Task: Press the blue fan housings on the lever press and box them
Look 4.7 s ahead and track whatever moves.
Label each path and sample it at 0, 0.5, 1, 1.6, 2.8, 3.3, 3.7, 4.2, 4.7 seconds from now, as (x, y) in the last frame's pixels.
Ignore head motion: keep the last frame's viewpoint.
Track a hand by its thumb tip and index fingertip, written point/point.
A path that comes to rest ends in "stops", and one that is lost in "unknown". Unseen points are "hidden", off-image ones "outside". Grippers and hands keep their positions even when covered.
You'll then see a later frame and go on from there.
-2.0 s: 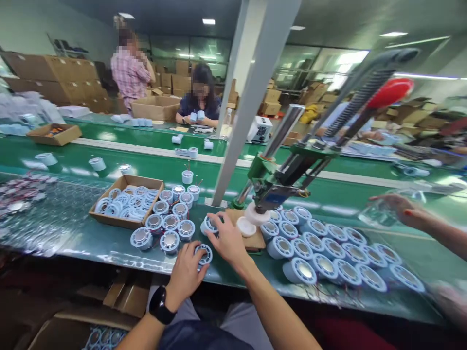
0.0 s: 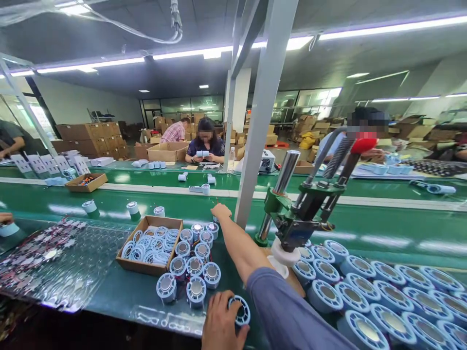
press lever with red knob: (363, 143) (363, 143) (363, 143) hidden (363, 135) outside (413, 272) (381, 194) (361, 147)
blue fan housing: (216, 216) (236, 289) (289, 325) (270, 315) (287, 266) (279, 267) (280, 271) (276, 270) (257, 295)
blue fan housing: hidden hidden hidden hidden hidden hidden hidden (228, 268) (246, 262)
blue plastic ring cover: (239, 310) (238, 320) (239, 315) (266, 314) hidden hidden hidden hidden (256, 291)
left hand: (243, 328)/(242, 308) (240, 333)/(239, 306) (243, 324)/(239, 300) (266, 325)/(268, 293) (299, 272)/(287, 252) (290, 280)/(274, 246) (262, 287)/(254, 256) (253, 303)/(245, 270) (170, 228)/(167, 229)
right hand: (205, 201)/(211, 199) (240, 287)/(225, 269) (286, 340)/(284, 302) (269, 335)/(269, 292) (367, 121)/(343, 135) outside unknown

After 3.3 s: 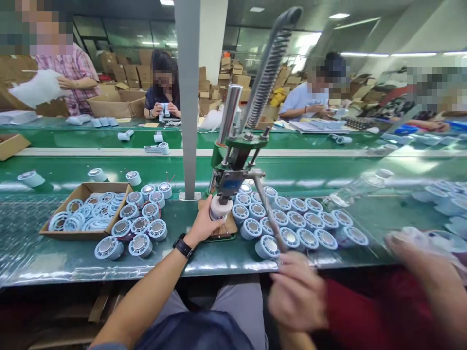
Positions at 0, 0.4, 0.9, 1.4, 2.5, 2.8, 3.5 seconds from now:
press lever with red knob: (293, 277) (294, 206) (295, 136) (295, 74) stops
blue fan housing: (217, 211) (216, 214) (213, 214) (194, 236) (189, 233) (216, 252) (194, 252)
blue fan housing: hidden hidden (176, 220) (193, 213) stops
blue plastic ring cover: hidden hidden hidden hidden (182, 255) (184, 252) (194, 249)
left hand: (224, 219)/(216, 195) (200, 229)/(196, 206) (192, 242)/(188, 219) (107, 193)/(105, 194) (178, 268)/(185, 249) (184, 266)/(186, 234) (195, 259)/(189, 228)

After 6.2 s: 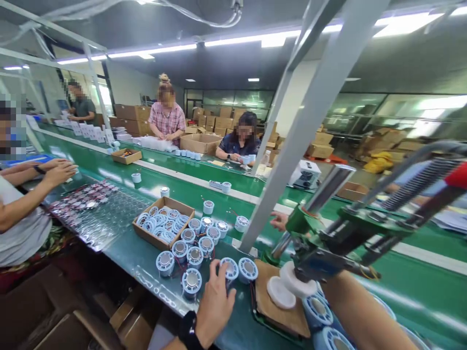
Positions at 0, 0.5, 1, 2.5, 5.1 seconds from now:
blue fan housing: (228, 270) (229, 263) (229, 263) (229, 263) (233, 261)
blue fan housing: (242, 224) hidden hidden (257, 326) (225, 240)
blue plastic ring cover: (228, 267) (229, 260) stops
blue plastic ring cover: hidden hidden hidden (258, 322) (226, 237)
left hand: (227, 290)/(230, 264) (166, 218)/(172, 213) (178, 209)/(174, 207) (250, 335)/(256, 293) (230, 278)/(234, 252)

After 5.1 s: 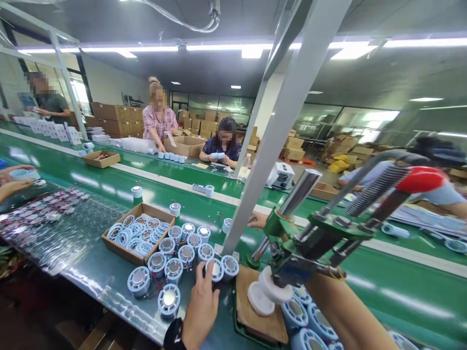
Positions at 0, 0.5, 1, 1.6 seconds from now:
blue fan housing: (228, 226) (274, 243) (353, 273) outside
left hand: (211, 290)/(214, 261) (140, 227)/(147, 221) (162, 210)/(154, 215) (195, 348)/(221, 329)

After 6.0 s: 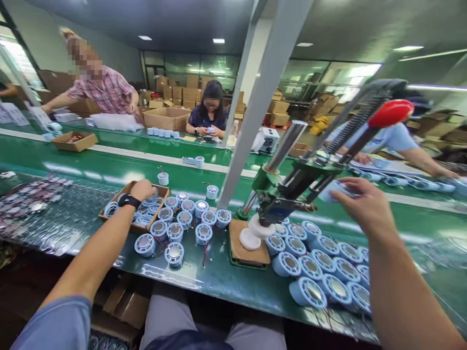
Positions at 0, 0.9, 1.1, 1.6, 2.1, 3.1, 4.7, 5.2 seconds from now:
blue fan housing: (332, 192) (259, 288) (244, 282) (233, 275) (232, 275) (241, 263) (253, 247) (208, 224)
blue plastic ring cover: hidden (222, 266) (228, 270) (231, 273) (231, 272) (240, 259) (253, 244) (208, 221)
right hand: (329, 187)/(334, 188) (275, 300)/(277, 272) (238, 286)/(242, 263) (235, 279)/(244, 260) (231, 276)/(253, 258) (327, 228)/(329, 202) (426, 95)/(350, 108) unknown

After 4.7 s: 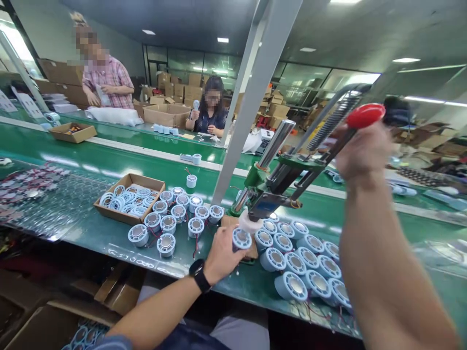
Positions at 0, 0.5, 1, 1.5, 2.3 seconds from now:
blue fan housing: (241, 240) (201, 217) (210, 227) stops
blue fan housing: hidden hidden hidden (248, 271) (222, 265)
blue plastic ring cover: (242, 237) (201, 214) (210, 225) stops
blue plastic ring cover: hidden hidden hidden (216, 268) (223, 261)
left hand: (243, 248)/(239, 227) (209, 230)/(209, 214) unknown

